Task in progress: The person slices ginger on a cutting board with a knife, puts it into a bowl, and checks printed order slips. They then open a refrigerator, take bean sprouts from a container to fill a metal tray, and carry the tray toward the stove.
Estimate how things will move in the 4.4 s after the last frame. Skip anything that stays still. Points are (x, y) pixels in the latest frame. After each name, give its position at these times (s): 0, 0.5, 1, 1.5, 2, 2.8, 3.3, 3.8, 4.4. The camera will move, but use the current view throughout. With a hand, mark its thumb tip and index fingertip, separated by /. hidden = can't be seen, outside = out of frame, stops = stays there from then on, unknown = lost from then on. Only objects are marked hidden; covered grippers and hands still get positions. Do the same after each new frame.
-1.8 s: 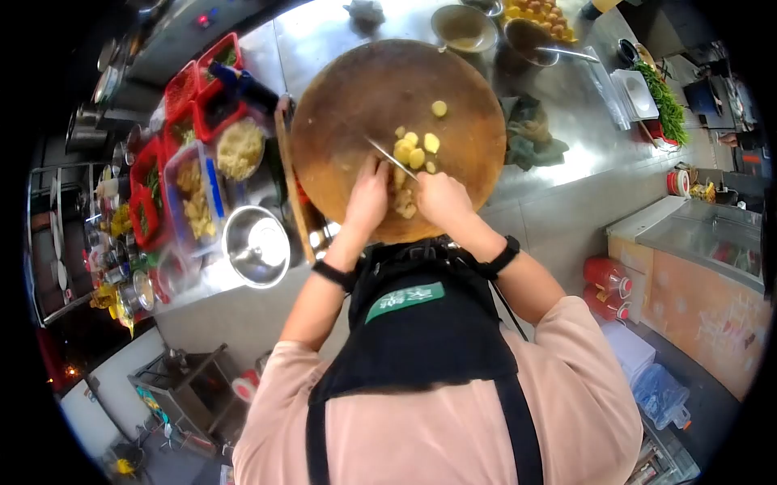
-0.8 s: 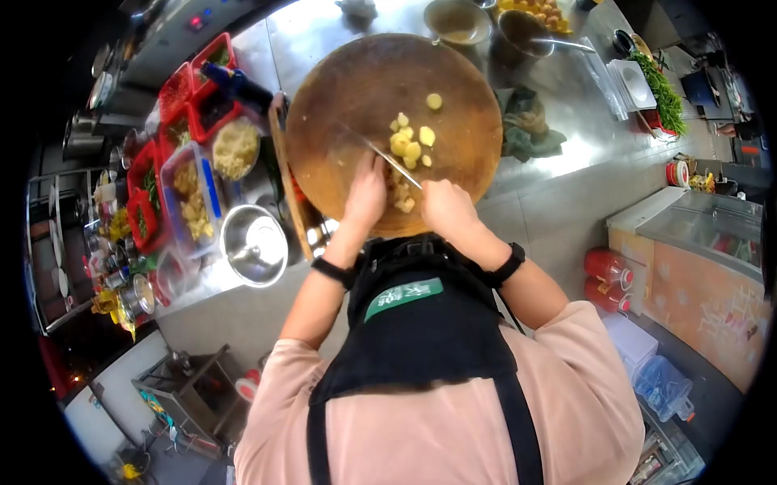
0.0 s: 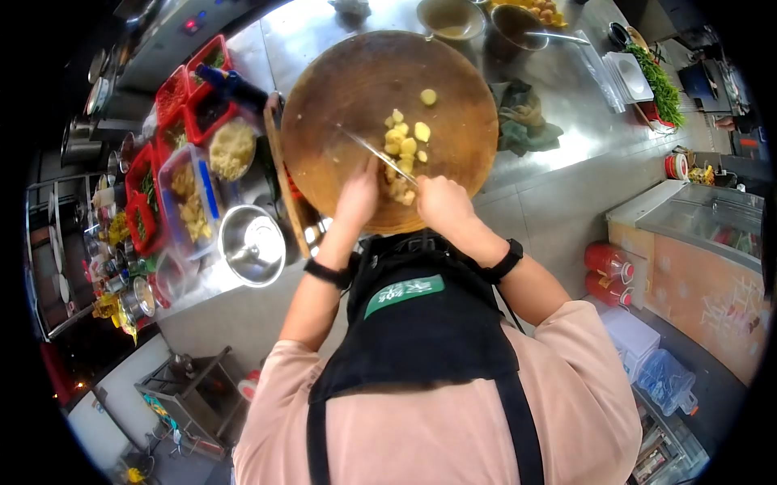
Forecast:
knobby ginger root: (396, 186) (393, 184) (392, 187) (393, 185) (394, 187) (395, 187) (389, 182) (391, 180) (367, 194)
left hand: (370, 181)/(377, 156) (368, 183)/(375, 159) (366, 181)/(371, 158) (368, 181)/(373, 163) (368, 182)/(371, 160) (373, 184)/(372, 163) (371, 191)/(374, 171) (378, 199)/(369, 173) (348, 217)/(347, 197)
right hand: (425, 195)/(426, 195) (416, 187)/(417, 191) (425, 200)/(426, 202) (416, 178)/(419, 181) (424, 198)/(426, 202) (428, 203)/(429, 206) (405, 180)/(410, 180) (421, 178)/(424, 174) (418, 191)/(419, 191)

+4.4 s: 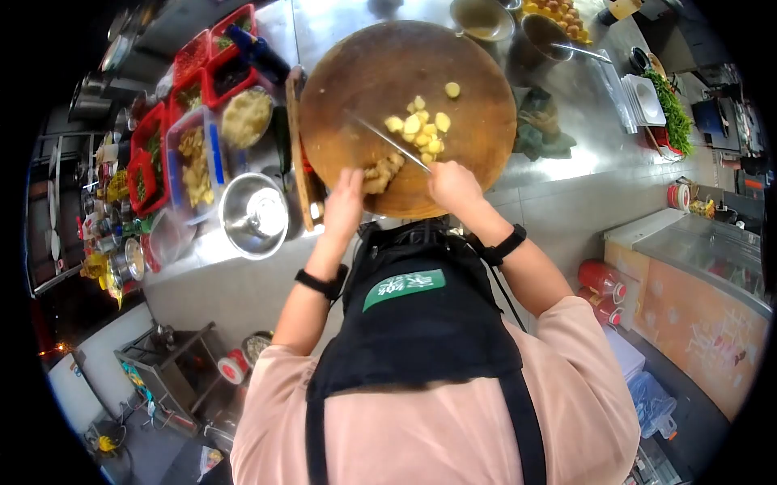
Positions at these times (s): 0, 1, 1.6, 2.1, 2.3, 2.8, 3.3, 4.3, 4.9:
cleaver with wooden handle: (395, 144) (381, 140) (380, 141) (378, 147) (374, 141) (371, 148) (372, 148) (377, 148) (384, 147)
left hand: (360, 194)/(362, 173) (369, 183)/(373, 177) (367, 185)/(373, 177) (366, 185)/(372, 176) (365, 186)/(371, 176) (368, 188)/(372, 180) (368, 188)/(370, 180) (371, 172)/(376, 164) (370, 172)/(376, 163)
right hand: (435, 176)/(435, 177) (422, 175)/(423, 177) (422, 177)/(420, 178) (416, 180)/(415, 180) (416, 175)/(415, 175) (412, 181)/(413, 182) (411, 182)/(411, 185) (421, 189)/(422, 181) (416, 177)/(420, 175)

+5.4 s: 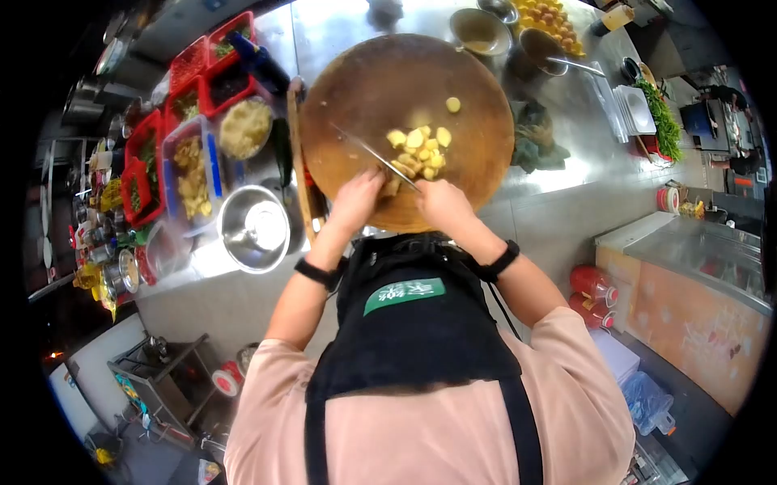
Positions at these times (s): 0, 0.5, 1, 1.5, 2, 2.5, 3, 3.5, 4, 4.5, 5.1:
cleaver with wooden handle: (381, 159) (379, 160) (371, 167) (371, 159) (369, 164) (370, 170) (370, 163) (365, 170) (368, 140) (353, 168) (374, 165)
knobby ginger root: (391, 184) (390, 186) (386, 187) (384, 185) (385, 185) (383, 187) (382, 185) (380, 189) (377, 195) (374, 197) (363, 194)
left hand: (377, 186)/(382, 176) (378, 191)/(380, 184) (373, 193)/(379, 179) (371, 193)/(373, 185) (374, 192)/(377, 181) (375, 192)/(376, 176) (372, 197)/(371, 187) (372, 193)/(374, 182) (368, 208)/(366, 201) (369, 207)/(364, 192) (363, 206)/(354, 196)
right hand: (423, 192)/(423, 193) (417, 193)/(419, 196) (424, 208)/(425, 205) (412, 192)/(413, 190) (413, 200)/(415, 199) (420, 209)/(422, 207) (415, 199)/(416, 199) (410, 207)/(414, 206) (403, 179)/(405, 176) (404, 207)/(402, 195) (409, 204)/(410, 195)

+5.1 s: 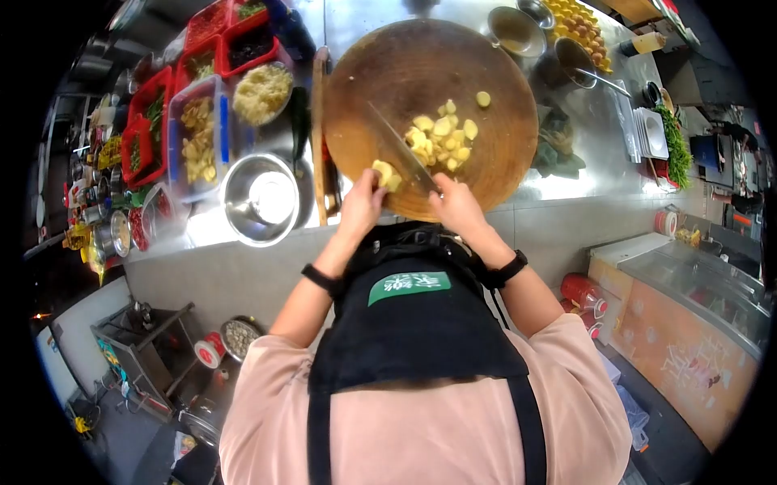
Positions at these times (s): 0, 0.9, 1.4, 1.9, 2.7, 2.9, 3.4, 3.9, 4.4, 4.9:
cleaver with wooden handle: (403, 148) (405, 162) (388, 162) (387, 165) (388, 166) (388, 158) (381, 159) (380, 160) (386, 169) (382, 167)
knobby ginger root: (386, 176) (399, 175) (402, 176) (400, 176) stops
left hand: (385, 188)/(376, 177) (391, 190)/(392, 173) (392, 188)/(398, 168) (392, 188)/(395, 175) (393, 187)/(391, 181) (390, 188)/(390, 183) stops
right hand: (434, 193)/(435, 184) (440, 202)/(442, 196) (440, 204)/(439, 196) (437, 201)/(434, 195) (438, 205)/(438, 202) (428, 193)/(430, 191) (426, 195)/(426, 193) (428, 197)/(430, 196) (438, 211)/(441, 211) (436, 212)/(441, 209)

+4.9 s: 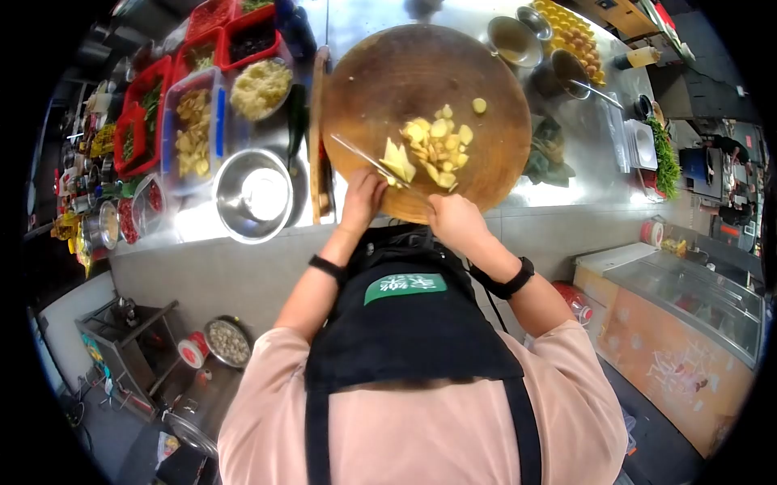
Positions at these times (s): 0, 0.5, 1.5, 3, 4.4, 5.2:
cleaver with wooden handle: (380, 166) (384, 169) (496, 146) (465, 87) (117, 158) (499, 189)
pile of ginger slices: (436, 147) (436, 147) (444, 143) (450, 94) (170, 142) (191, 156)
left hand: (384, 184)/(381, 180) (386, 183)/(382, 181) (441, 113)/(462, 118) (482, 100)/(467, 72) (158, 128)/(154, 110) (428, 164)/(414, 135)
right hand: (431, 213)/(437, 211) (432, 214)/(437, 215) (478, 165)/(481, 171) (462, 162)/(463, 164) (168, 160)/(171, 173) (495, 223)/(493, 231)

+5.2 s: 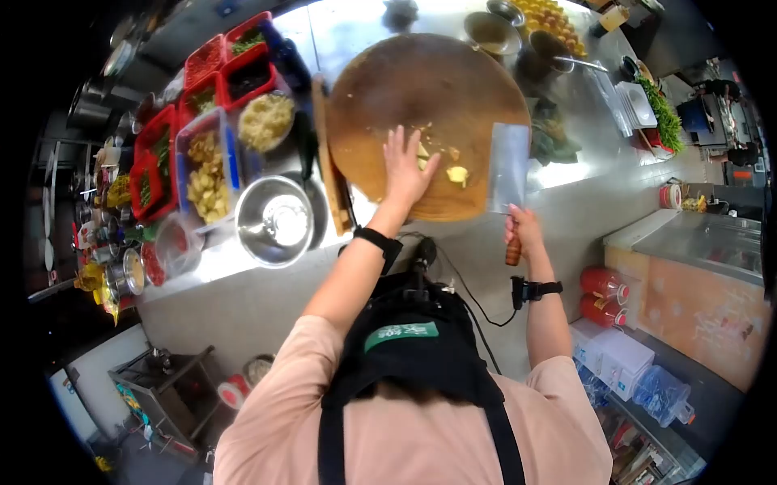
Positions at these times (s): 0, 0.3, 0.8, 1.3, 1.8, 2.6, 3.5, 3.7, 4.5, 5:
cleaver with wooden handle: (509, 169) (468, 147) (368, 141) (168, 175) (401, 112) (569, 180) hidden hidden hidden hidden
left hand: (437, 157)/(418, 133) (445, 154)/(420, 128) (386, 140)/(367, 116) (180, 182)/(174, 176) (277, 208)/(274, 192) (571, 268)/(571, 258) (696, 203)/(694, 200) (694, 183)/(691, 179) (697, 134)/(695, 131) (712, 137)/(710, 136)
right hand: (513, 204)/(513, 212) (470, 190)/(469, 198) (392, 191)/(390, 202) (224, 194)/(227, 203) (405, 145)/(399, 151) (588, 341)/(587, 334) (693, 234)/(692, 232) (704, 217)/(703, 215) (720, 184)/(720, 184) (731, 182)/(730, 182)

